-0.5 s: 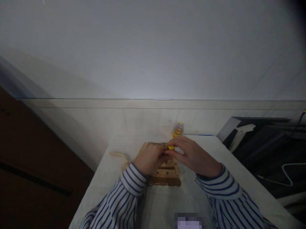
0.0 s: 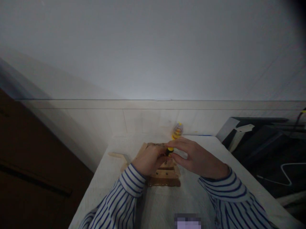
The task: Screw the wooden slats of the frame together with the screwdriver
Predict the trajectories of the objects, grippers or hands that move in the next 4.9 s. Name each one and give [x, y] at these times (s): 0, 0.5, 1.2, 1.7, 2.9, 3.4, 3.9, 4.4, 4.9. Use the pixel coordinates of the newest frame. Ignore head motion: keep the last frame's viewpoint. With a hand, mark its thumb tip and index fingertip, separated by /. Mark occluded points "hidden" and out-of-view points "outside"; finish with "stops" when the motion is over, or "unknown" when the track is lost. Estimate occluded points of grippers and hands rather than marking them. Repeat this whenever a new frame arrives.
right hand: [172, 154]/[164, 147] [172, 155]/[165, 150] [172, 155]/[167, 151] [171, 155]/[170, 152] [170, 157]/[165, 153] [170, 154]/[167, 152] [173, 152]/[165, 149] [170, 154]/[167, 150] [169, 154]/[167, 152]

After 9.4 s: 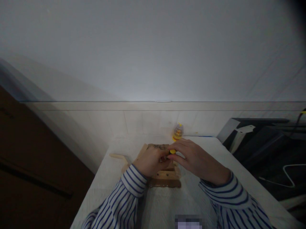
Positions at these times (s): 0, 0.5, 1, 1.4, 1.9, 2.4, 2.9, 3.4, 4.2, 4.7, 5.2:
right hand: [170, 157]/[168, 152] [169, 156]/[168, 151] [173, 156]/[165, 148] [172, 157]/[167, 152] [172, 157]/[171, 154] [170, 157]/[167, 149] [173, 156]/[167, 154] [172, 157]/[169, 153] [171, 156]/[170, 153] [172, 156]/[165, 146] [172, 155]/[166, 150]

